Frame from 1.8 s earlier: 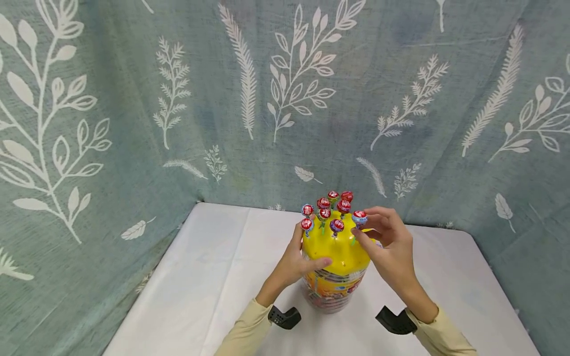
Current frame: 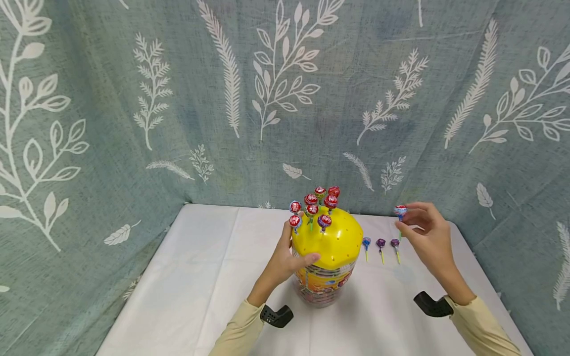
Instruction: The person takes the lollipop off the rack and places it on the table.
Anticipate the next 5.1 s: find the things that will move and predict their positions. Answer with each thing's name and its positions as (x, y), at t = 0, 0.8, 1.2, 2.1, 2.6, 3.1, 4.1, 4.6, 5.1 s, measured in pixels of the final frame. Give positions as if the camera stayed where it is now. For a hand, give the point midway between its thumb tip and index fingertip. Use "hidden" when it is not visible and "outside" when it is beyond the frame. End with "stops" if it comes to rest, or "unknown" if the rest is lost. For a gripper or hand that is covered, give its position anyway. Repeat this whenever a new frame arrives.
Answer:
blue lollipop with green stick: (401, 213) (415, 222) (413, 228) (412, 239) (409, 243) stops
right hand: (389, 215) (401, 225) (402, 230) (402, 239) (399, 244) (399, 249) (400, 248) (409, 244) (405, 232)

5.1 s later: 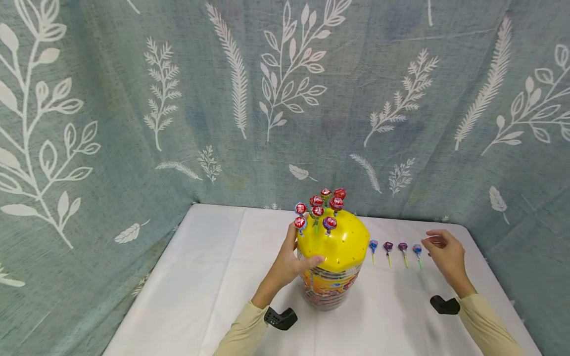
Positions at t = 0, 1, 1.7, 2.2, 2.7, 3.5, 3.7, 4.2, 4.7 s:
purple lollipop: (330, 223) (330, 223) (330, 223) (330, 223) (330, 225) (333, 223) (338, 218) (351, 217) (368, 216)
right hand: (413, 236) (385, 229) (358, 232) (336, 229) (319, 227) (319, 223) (325, 219) (338, 219) (356, 219)

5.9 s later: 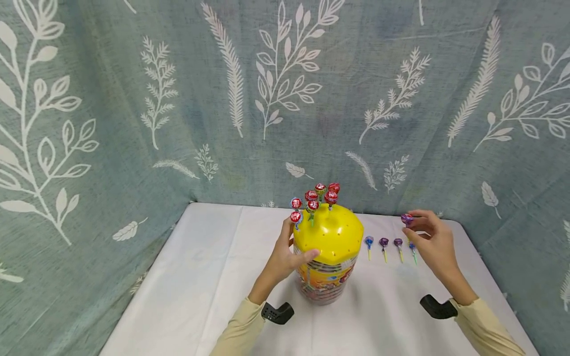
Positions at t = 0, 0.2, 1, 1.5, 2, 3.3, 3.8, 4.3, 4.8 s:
purple lollipop: (407, 220) (413, 222) (430, 235) (426, 239) (422, 241) stops
right hand: (394, 220) (399, 223) (416, 235) (415, 241) (415, 244) (412, 238) (397, 226) (380, 215) (364, 207)

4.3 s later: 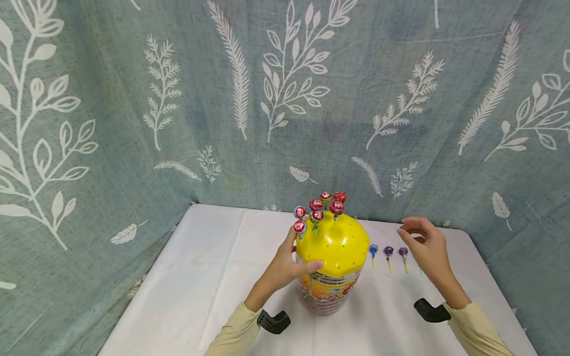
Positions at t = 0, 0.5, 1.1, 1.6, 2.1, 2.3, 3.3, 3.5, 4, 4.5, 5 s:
dark red lollipop: (337, 208) (337, 208) (337, 208) (337, 208) (348, 200) (358, 205) (383, 248) (379, 256) (371, 269) (364, 280) (360, 284)
right hand: (388, 225) (372, 217) (336, 215) (327, 212) (337, 205) (348, 209) (371, 250) (367, 258) (359, 270) (353, 281) (349, 287)

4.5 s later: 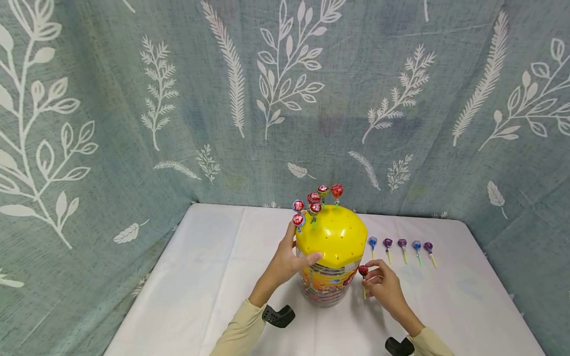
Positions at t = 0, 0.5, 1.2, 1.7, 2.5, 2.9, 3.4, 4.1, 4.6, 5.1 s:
bright red lollipop with green stick: (337, 191) (337, 191) (337, 191) (337, 191) (337, 191) (337, 191) (337, 192) (351, 191) (375, 206) (381, 227)
right hand: (352, 273) (349, 279) (351, 276) (357, 255) (364, 214) (344, 199) (327, 196) (337, 193) (361, 209) (366, 229)

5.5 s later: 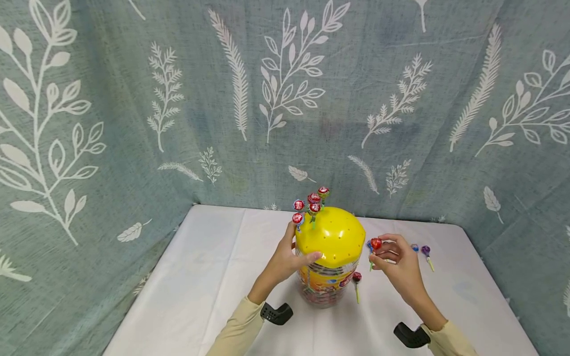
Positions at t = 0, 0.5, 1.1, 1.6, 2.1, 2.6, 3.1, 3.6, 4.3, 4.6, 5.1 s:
bright red lollipop with green stick: (376, 244) (376, 258) (374, 272) (376, 281) (374, 282) stops
right hand: (362, 246) (362, 260) (362, 275) (364, 284) (363, 285) (364, 282) (366, 261) (365, 239) (345, 205) (327, 193) (309, 193)

